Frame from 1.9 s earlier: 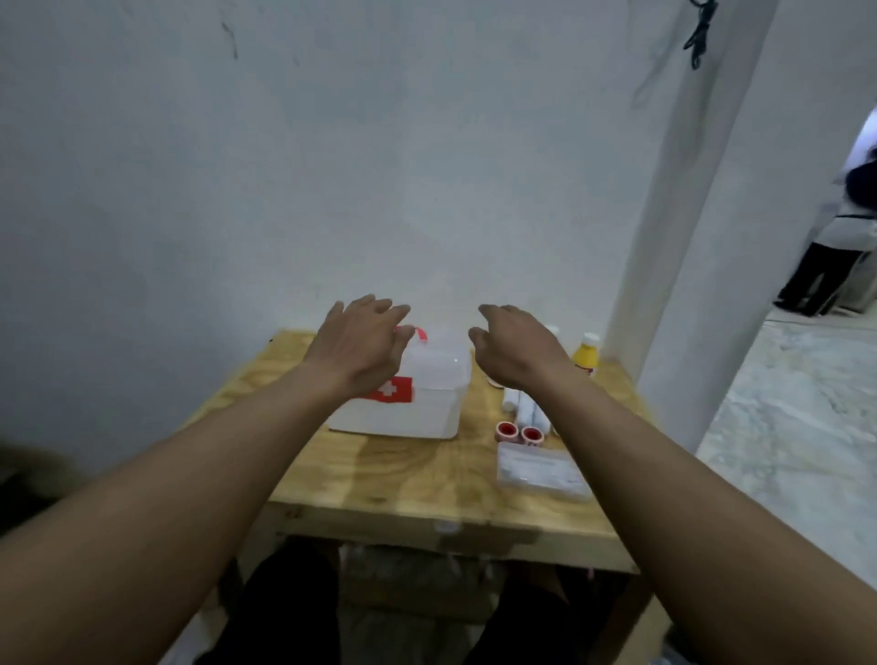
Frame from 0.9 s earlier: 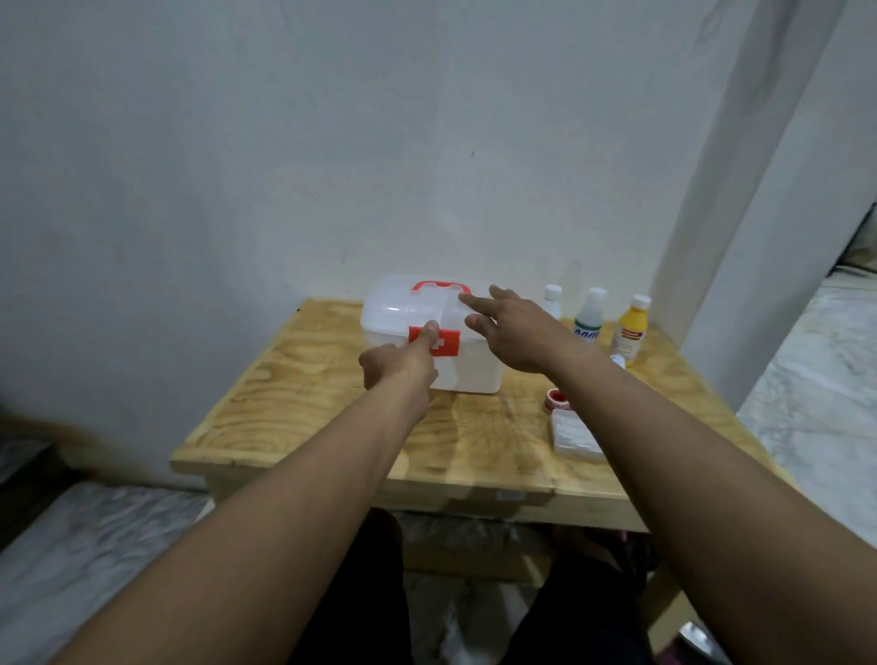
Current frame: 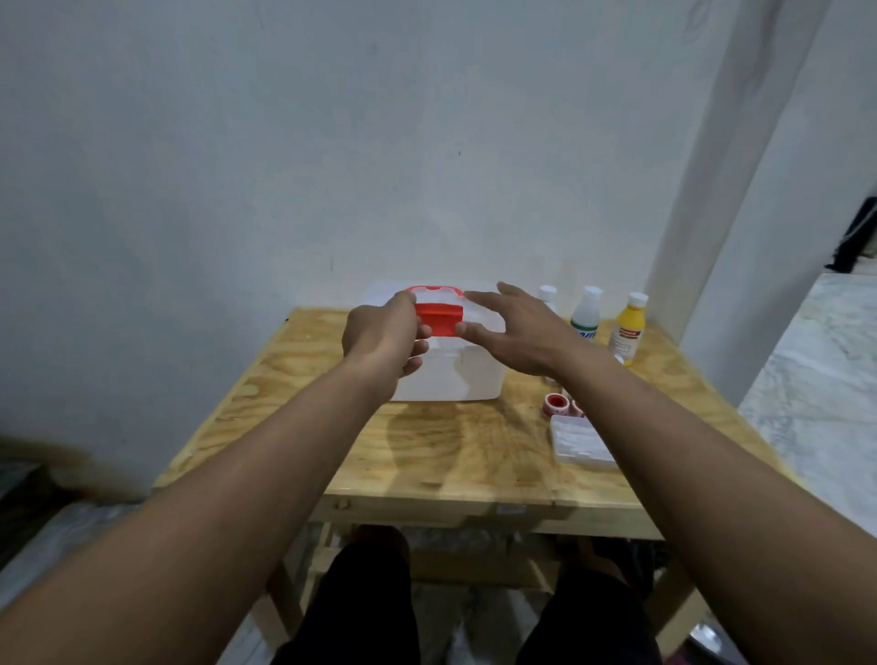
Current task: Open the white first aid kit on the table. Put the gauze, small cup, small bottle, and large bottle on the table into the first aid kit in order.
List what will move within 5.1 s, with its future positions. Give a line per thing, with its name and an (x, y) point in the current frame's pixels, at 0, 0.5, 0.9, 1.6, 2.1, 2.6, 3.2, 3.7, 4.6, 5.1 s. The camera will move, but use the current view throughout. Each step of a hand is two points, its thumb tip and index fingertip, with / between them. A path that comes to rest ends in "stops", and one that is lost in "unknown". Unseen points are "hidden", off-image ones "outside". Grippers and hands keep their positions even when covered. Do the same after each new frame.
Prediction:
white first aid kit with red latch: (436, 343) (432, 338) (437, 326) (429, 335) (429, 344) (428, 361) stops
small clear plastic case: (581, 441) (581, 441) (581, 441) (581, 441) (581, 441) (581, 441) (581, 441) (581, 441) (596, 420) (521, 320)
left hand: (407, 297)/(421, 319) (359, 316)/(367, 286) (371, 267)/(371, 260) (369, 264)/(373, 262) (360, 307)/(359, 292) (361, 300)/(365, 303) (386, 282)/(388, 291) (457, 337)/(429, 316) (450, 336)/(427, 318) (409, 309)/(396, 291)
right hand: (461, 321)/(469, 286) (458, 301)/(468, 282) (466, 243)/(484, 253) (509, 307)/(511, 274) (510, 314)/(502, 292) (507, 321)/(496, 310) (514, 313)/(506, 299) (586, 393)/(574, 363) (607, 453)/(638, 435) (528, 343)/(549, 319)

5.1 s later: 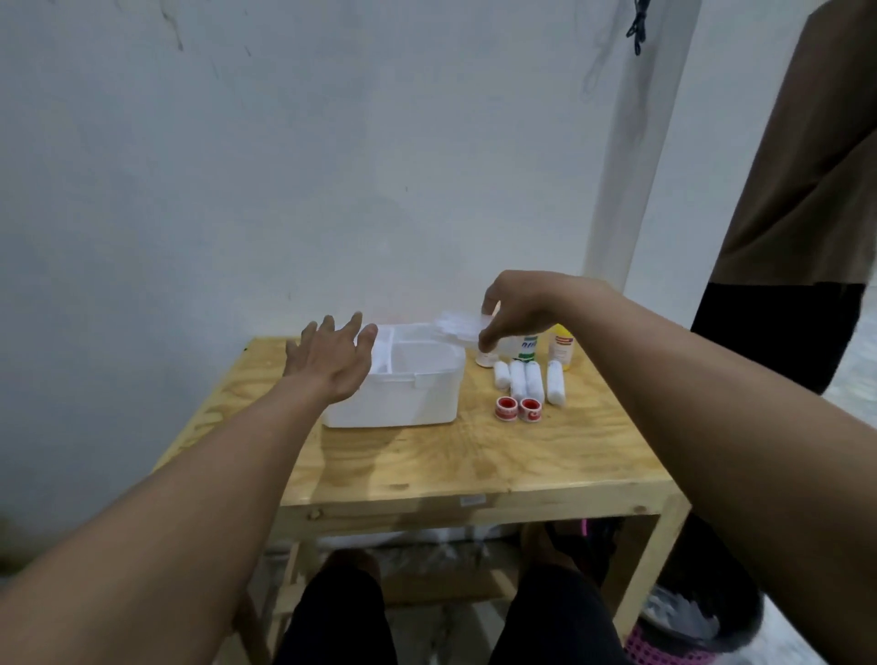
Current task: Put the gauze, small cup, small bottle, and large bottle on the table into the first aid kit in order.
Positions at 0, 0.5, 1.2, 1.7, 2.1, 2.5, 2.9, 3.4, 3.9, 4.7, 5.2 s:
small red and white tape roll: (507, 409) (507, 409) (507, 409) (507, 409) (507, 409) (507, 409) (507, 409) (507, 409) (512, 410) (519, 413) (508, 359)
small red and white tape roll: (530, 409) (530, 409) (530, 409) (530, 409) (530, 409) (530, 409) (530, 409) (530, 409) (530, 409) (551, 412) (535, 365)
left hand: (368, 326)/(354, 312) (361, 329)/(331, 317) (359, 332)/(331, 316) (356, 336)/(333, 315) (353, 338)/(332, 316) (353, 339)/(333, 316) (357, 334)/(353, 317) (435, 325)/(426, 312) (517, 405)/(508, 392) (527, 409)/(516, 407) (512, 361)/(501, 334)
right hand: (475, 347)/(492, 327) (427, 341)/(458, 321) (388, 373)/(420, 363) (408, 381)/(418, 375) (393, 385)/(401, 379) (397, 379)/(404, 380) (429, 332)/(421, 338) (494, 321)/(477, 309) (543, 395)/(535, 382) (543, 413)/(549, 410) (533, 370)/(538, 373)

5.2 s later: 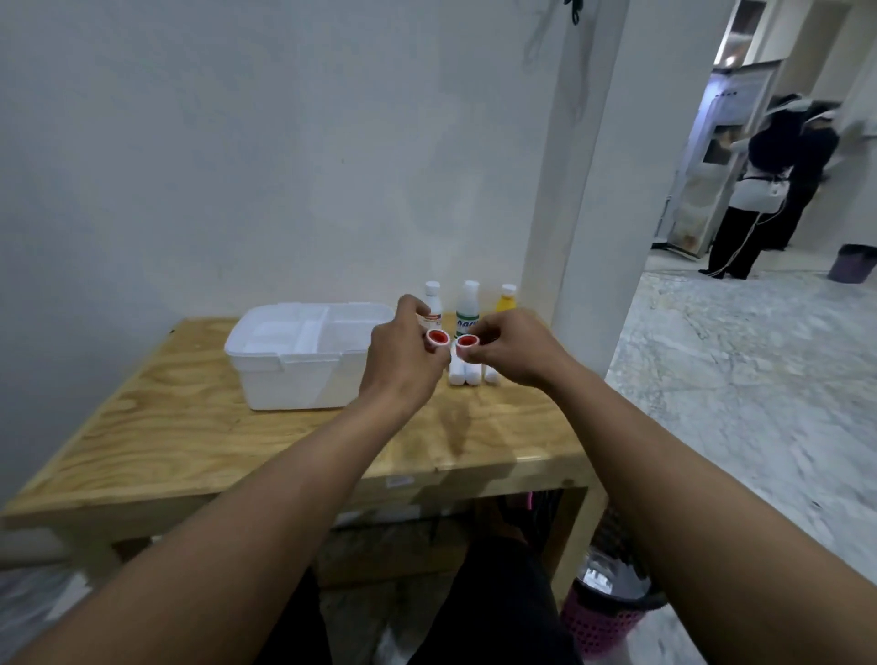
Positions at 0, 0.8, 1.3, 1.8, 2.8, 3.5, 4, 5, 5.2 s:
small red and white tape roll: (437, 339) (245, 302) (241, 333) (249, 333) hidden (246, 347) stops
small red and white tape roll: (467, 344) (300, 299) (277, 328) (273, 338) stops
short white gauze roll: hidden hidden hidden hidden hidden hidden hidden (452, 312) (433, 280)
long white gauze roll: (491, 374) (491, 374) (491, 374) (491, 374) (491, 374) (491, 374) (493, 363) (513, 340) (497, 321)
left hand: (440, 341)/(429, 313) (253, 300)/(235, 279) (251, 329)/(243, 319) (254, 334)/(247, 320) (256, 302)/(258, 288) (454, 314)/(456, 306) (441, 342)/(431, 344) (446, 314)/(439, 313) (426, 285)/(418, 292)
right hand: (463, 349)/(470, 352) (283, 301)/(301, 299) (271, 333)/(279, 328) (271, 344)/(279, 335) (317, 307)/(306, 304) (482, 323)/(474, 321) (495, 340)/(502, 341) (513, 338)/(523, 338) (497, 319)/(505, 318)

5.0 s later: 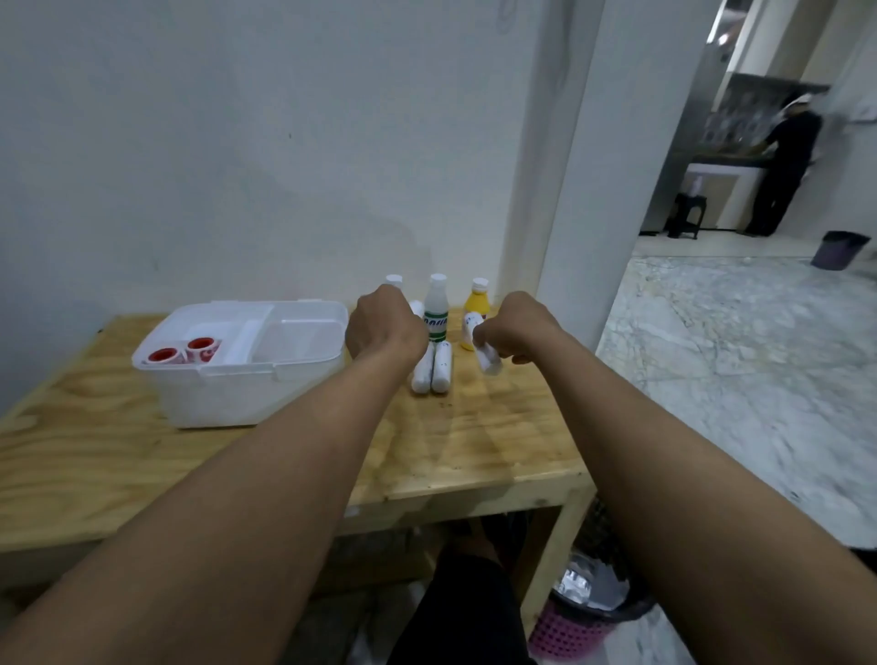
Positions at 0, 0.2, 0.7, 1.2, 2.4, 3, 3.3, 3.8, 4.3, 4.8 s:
short white gauze roll: (415, 310) (391, 275) (228, 253) hidden hidden (208, 322) stops
long white gauze roll: (482, 343) (462, 322) (306, 283) (236, 316) (239, 335) stops
long white gauze roll: (423, 367) (423, 367) (423, 367) (423, 367) (423, 367) (423, 367) (424, 361) (426, 350) (428, 351) (406, 276)
long white gauze roll: (441, 367) (441, 367) (441, 367) (441, 367) (441, 367) (441, 367) (441, 367) (439, 371) (460, 377) (447, 324)
left hand: (406, 313)/(399, 312) (381, 281)/(371, 290) (222, 247)/(198, 269) (172, 298)/(161, 295) (198, 289)/(195, 296) (392, 304)/(390, 302) (421, 348)/(416, 357) (430, 361)/(423, 359) (426, 355)/(416, 350) (407, 271)/(392, 286)
right hand: (482, 341)/(493, 341) (462, 320)/(471, 320) (308, 283)/(325, 284) (235, 308)/(250, 304) (293, 290)/(304, 297) (429, 324)/(443, 324) (447, 349)/(462, 340) (446, 356)/(436, 343) (450, 364)/(451, 362) (440, 310)/(450, 282)

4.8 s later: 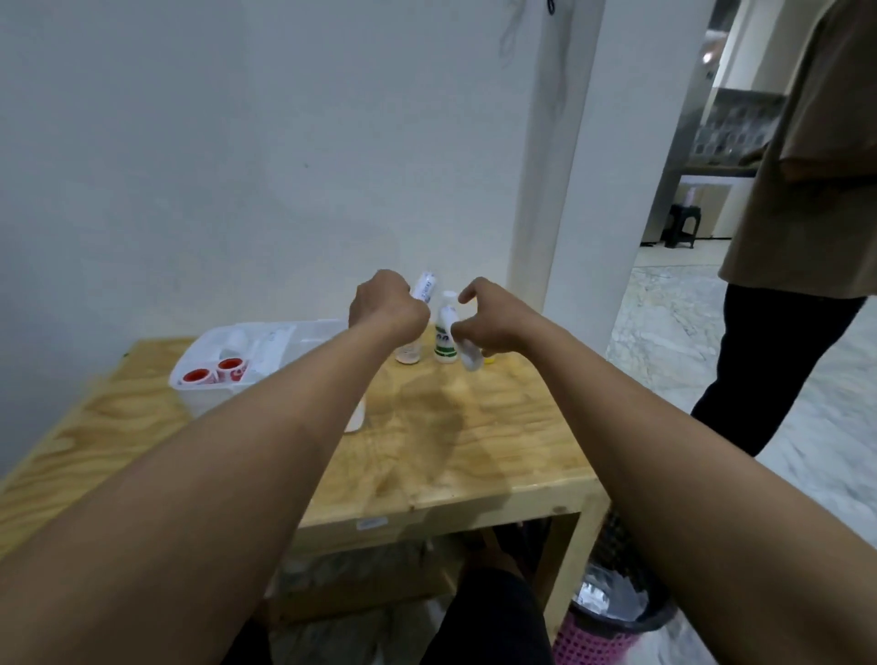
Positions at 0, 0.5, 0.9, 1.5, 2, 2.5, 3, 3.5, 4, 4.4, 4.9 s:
long white gauze roll: (421, 295) (312, 288) (300, 316) (301, 352) (299, 359) (302, 367) (303, 368) (299, 371) stops
long white gauze roll: (462, 339) (376, 305) (342, 321) (329, 357) (331, 361) stops
left hand: (423, 290)/(409, 305) (311, 285)/(316, 267) (303, 304)/(305, 297) (305, 357)/(303, 346) (301, 372)/(306, 353) (300, 365)/(312, 357) (306, 345)/(304, 354) (303, 353)/(306, 355) (295, 351)/(300, 355) (299, 338)/(304, 347) (380, 299)/(378, 279)
right hand: (455, 325)/(463, 299) (381, 302)/(365, 271) (351, 305)/(341, 284) (337, 356)/(324, 343) (336, 362)/(325, 352) (335, 363)/(329, 357) (332, 353)/(330, 363) (333, 357)/(333, 366) (337, 353)/(335, 366) (335, 341)/(334, 355) (417, 293)/(404, 277)

